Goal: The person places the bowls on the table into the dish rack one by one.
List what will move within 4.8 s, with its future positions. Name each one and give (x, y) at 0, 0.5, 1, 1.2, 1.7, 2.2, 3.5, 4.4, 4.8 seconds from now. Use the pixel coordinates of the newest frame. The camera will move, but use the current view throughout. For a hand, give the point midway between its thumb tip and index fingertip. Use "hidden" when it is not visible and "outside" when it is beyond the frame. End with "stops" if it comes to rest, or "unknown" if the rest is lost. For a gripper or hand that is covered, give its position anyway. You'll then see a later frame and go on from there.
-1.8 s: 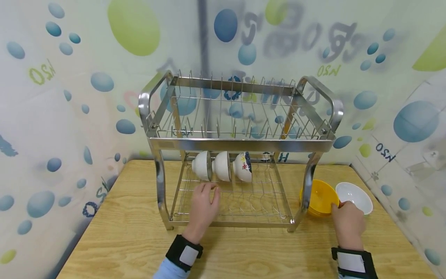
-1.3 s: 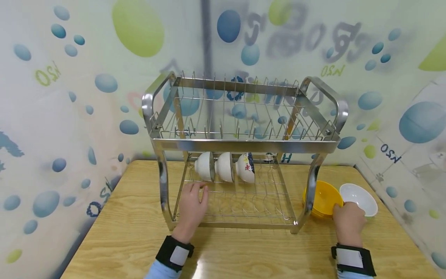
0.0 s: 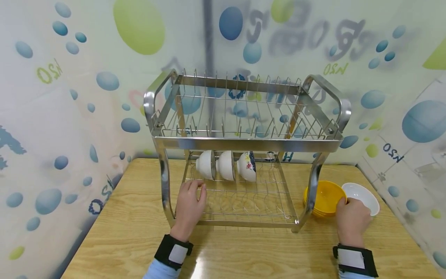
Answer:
yellow plastic bowl: (327, 196) (328, 195) (329, 195) (331, 195) (336, 194) (342, 195) (343, 210) (308, 209) (284, 207)
left hand: (201, 185) (202, 186) (202, 184) (200, 183) (197, 179) (195, 177) (208, 178) (212, 176) (217, 175)
right hand: (343, 202) (343, 198) (345, 195) (347, 193) (355, 190) (363, 193) (365, 202) (322, 196) (297, 195)

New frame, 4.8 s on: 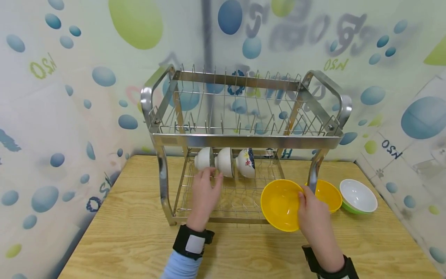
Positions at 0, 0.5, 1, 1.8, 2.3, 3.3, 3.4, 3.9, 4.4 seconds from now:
yellow plastic bowl: (283, 205) (266, 200) (252, 198) (245, 200) (244, 202) (246, 202) (245, 201) (242, 196) (237, 193)
left hand: (216, 173) (222, 174) (229, 176) (236, 182) (236, 186) (237, 184) (236, 184) (230, 180) (225, 179)
right hand: (296, 192) (277, 188) (262, 185) (254, 186) (252, 188) (254, 187) (254, 187) (268, 193) (289, 200)

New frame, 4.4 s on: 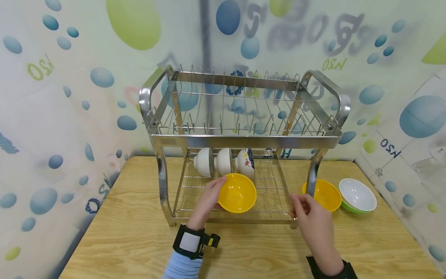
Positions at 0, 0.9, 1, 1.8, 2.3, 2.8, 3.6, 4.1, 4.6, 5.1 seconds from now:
yellow plastic bowl: (236, 193) (229, 189) (228, 189) (232, 185) (247, 173) (265, 163) (275, 154) stops
left hand: (224, 179) (215, 175) (215, 175) (216, 171) (232, 158) (255, 138) (273, 155) (275, 149) (272, 155) (269, 155)
right hand: (289, 200) (302, 201) (301, 200) stops

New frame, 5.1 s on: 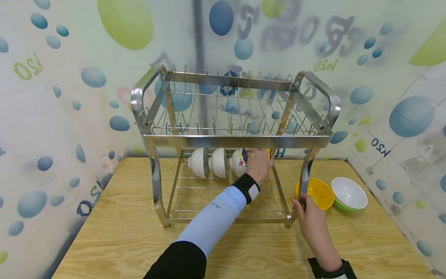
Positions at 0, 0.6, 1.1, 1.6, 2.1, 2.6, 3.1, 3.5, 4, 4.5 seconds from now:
yellow plastic bowl: (268, 153) (266, 153) (263, 152) (261, 152) (260, 153) (259, 163) stops
left hand: (263, 155) (261, 153) (261, 154) (260, 156) (261, 158) (263, 160) (262, 172) (250, 177) (234, 180) (221, 178)
right hand: (292, 200) (292, 200) (292, 200) (292, 200) (292, 200) (291, 199) (293, 197) (299, 194) (308, 190) (313, 191)

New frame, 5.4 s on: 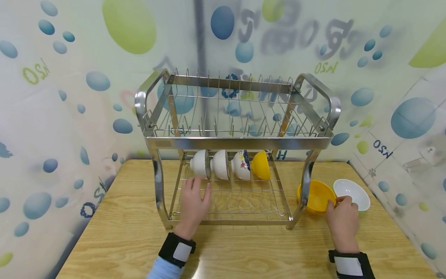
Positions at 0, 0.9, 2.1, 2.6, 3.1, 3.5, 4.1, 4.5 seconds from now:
yellow plastic bowl: (317, 195) (317, 196) (318, 196) (322, 195) (327, 196) (330, 197) (332, 206) (330, 210)
left hand: (204, 181) (189, 179) (188, 176) (192, 174) (197, 173) (201, 173) (208, 174) (212, 175)
right hand: (332, 203) (330, 208) (336, 200) (340, 197) (347, 196) (349, 197) (350, 203) (346, 203)

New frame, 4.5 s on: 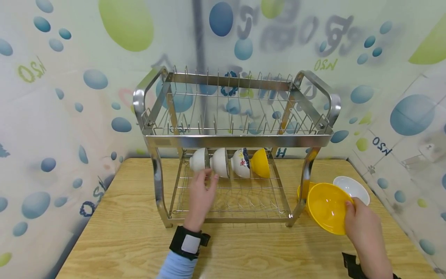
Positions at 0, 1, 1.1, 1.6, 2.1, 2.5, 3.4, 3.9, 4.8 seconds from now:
yellow plastic bowl: (330, 208) (302, 205) (297, 203) (278, 199) (262, 199) (253, 198) (245, 201) (243, 204) (241, 199)
left hand: (211, 173) (222, 176) (223, 176) (228, 177) (230, 177) (232, 178) (233, 180) (234, 187) (230, 184)
right hand: (346, 201) (314, 194) (310, 194) (291, 190) (273, 188) (264, 186) (253, 188) (252, 189) (257, 187)

